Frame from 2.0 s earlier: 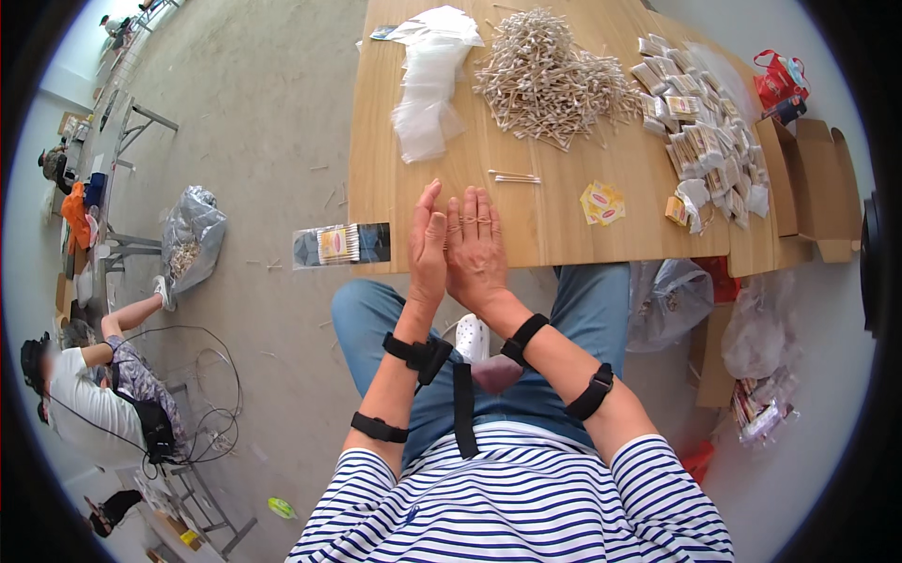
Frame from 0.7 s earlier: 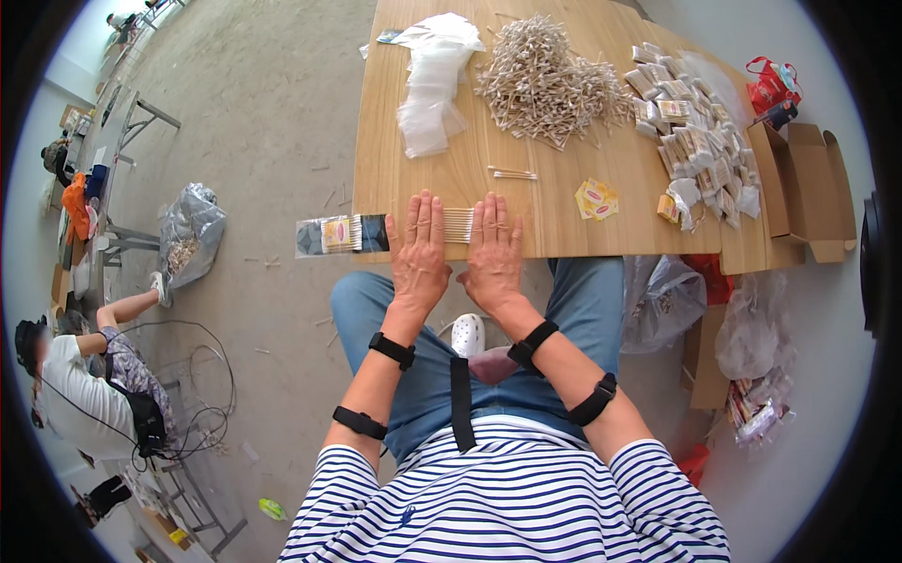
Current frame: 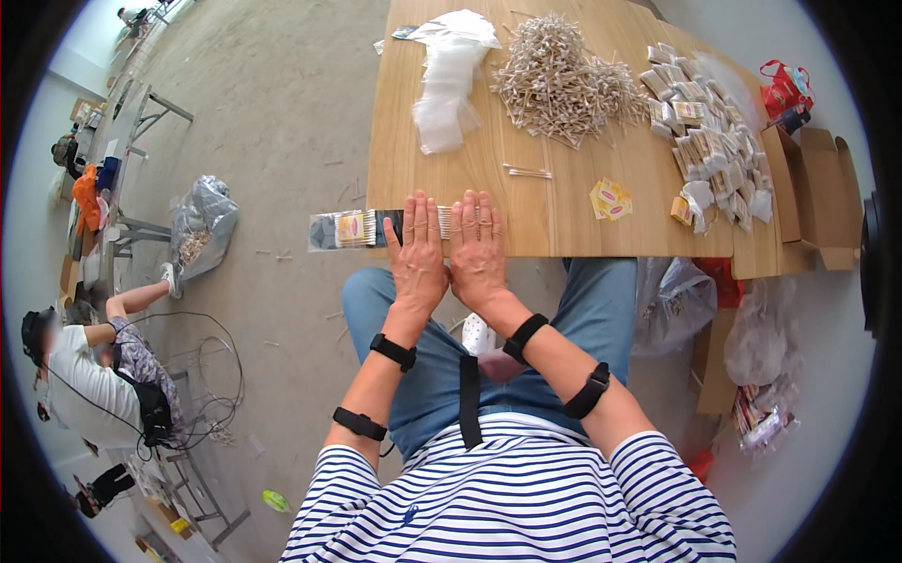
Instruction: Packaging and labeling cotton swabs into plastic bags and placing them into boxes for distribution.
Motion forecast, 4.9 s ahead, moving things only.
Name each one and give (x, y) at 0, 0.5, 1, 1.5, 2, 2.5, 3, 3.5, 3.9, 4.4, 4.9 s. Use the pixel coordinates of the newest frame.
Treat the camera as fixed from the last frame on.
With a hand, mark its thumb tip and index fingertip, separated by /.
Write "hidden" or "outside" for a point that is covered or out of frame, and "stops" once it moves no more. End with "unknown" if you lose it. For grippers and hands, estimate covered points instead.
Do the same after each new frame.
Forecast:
row of cotton swabs: (445, 222) (453, 224) (460, 223) (428, 227) (391, 224) (385, 222) (383, 224) (389, 224) (384, 224) stops
left hand: (445, 262)/(430, 201) (443, 259)/(442, 203) (358, 248)/(364, 257) (350, 215)/(358, 225) (349, 219)/(356, 219) (348, 219)/(356, 216) (348, 216)/(354, 218) (347, 215)/(355, 217) (346, 215)/(356, 217) (346, 215)/(355, 217) (335, 215)/(342, 219)
right hand: (456, 259)/(463, 203) (465, 261)/(463, 206) (467, 270)/(468, 208) (442, 275)/(434, 211) (396, 265)/(387, 206) (391, 267)/(391, 203) (385, 264)/(404, 199) (396, 281)/(416, 206) (391, 281)/(402, 208) (393, 279)/(399, 205) (391, 277)/(395, 204)

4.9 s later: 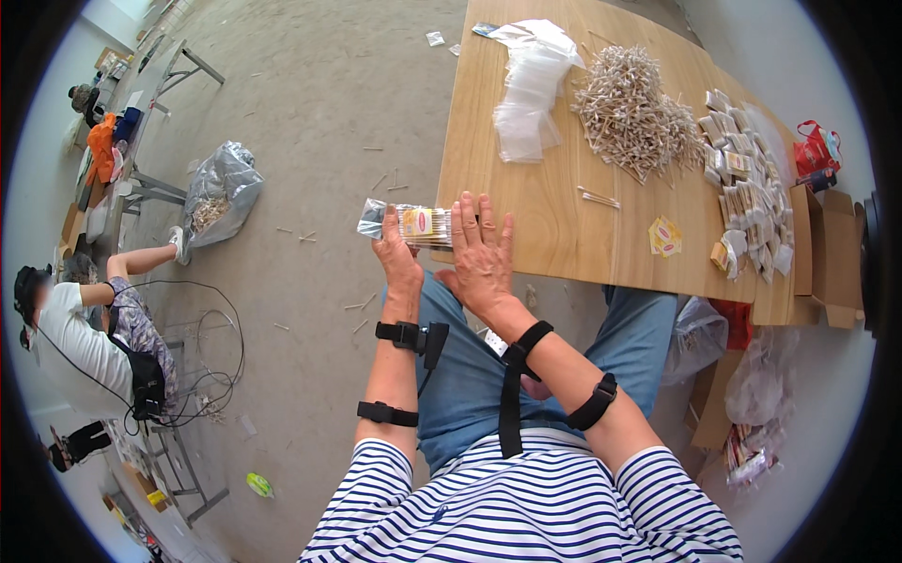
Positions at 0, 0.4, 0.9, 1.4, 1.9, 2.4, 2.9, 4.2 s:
small bunch of cotton swabs: (599, 197) (599, 197) (599, 197) (599, 197) (599, 197) (599, 197) (596, 198) (578, 220)
left hand: (389, 206)/(394, 210) (390, 207)/(395, 210) (390, 205)/(397, 210) (385, 206)/(397, 212) (382, 219)/(399, 232) (389, 219)/(404, 235) (438, 253)/(428, 249) (576, 276)/(573, 221)
right hand: (438, 279)/(458, 205) (438, 278)/(458, 206) (442, 268)/(457, 206) (443, 266)/(461, 206) (433, 285)/(459, 217) (434, 279)/(460, 212) (600, 208)/(608, 195) (595, 207)/(598, 206)

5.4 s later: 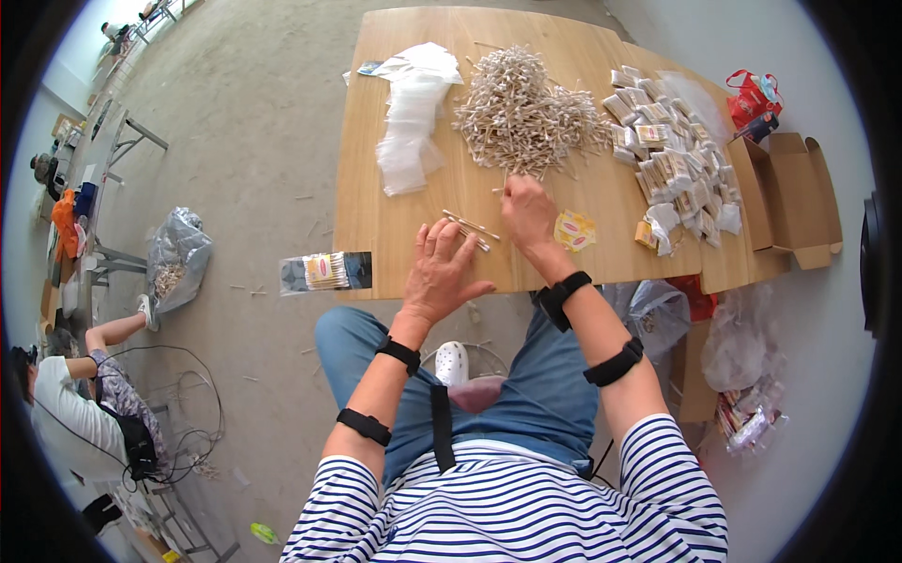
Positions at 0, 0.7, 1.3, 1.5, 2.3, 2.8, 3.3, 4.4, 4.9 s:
right hand: (506, 198)/(508, 197) (485, 224)/(485, 224) (495, 207)/(497, 202) (523, 190)/(526, 187) (473, 232)/(479, 231) (489, 213)/(496, 212) (493, 225)/(499, 221) (502, 213)/(504, 199) (477, 220)/(472, 208)

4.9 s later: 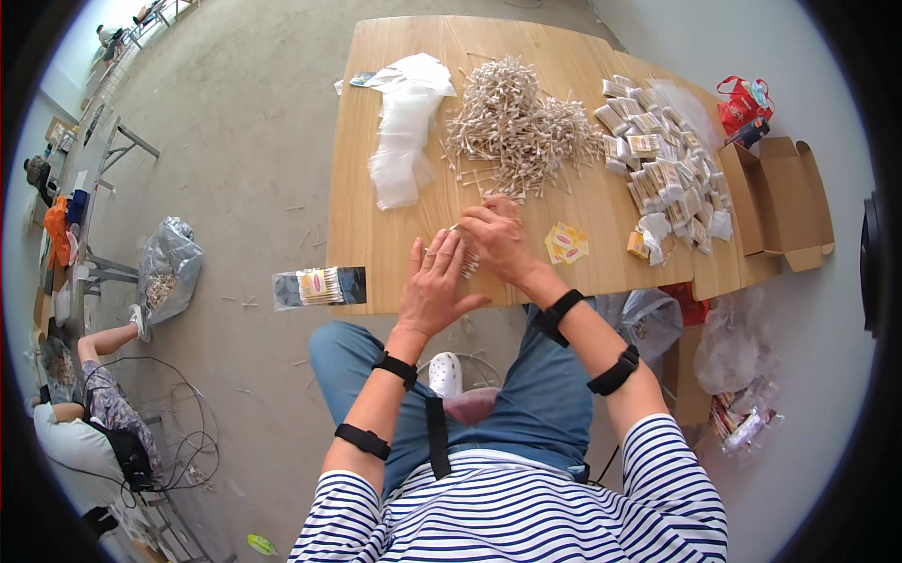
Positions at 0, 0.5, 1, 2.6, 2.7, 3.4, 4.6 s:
right hand: (470, 234)/(465, 222) (495, 228)/(497, 223) (481, 235)/(481, 232) (494, 238)/(499, 226) (493, 238)/(497, 229) (481, 231)/(488, 231) (479, 242)/(481, 241)

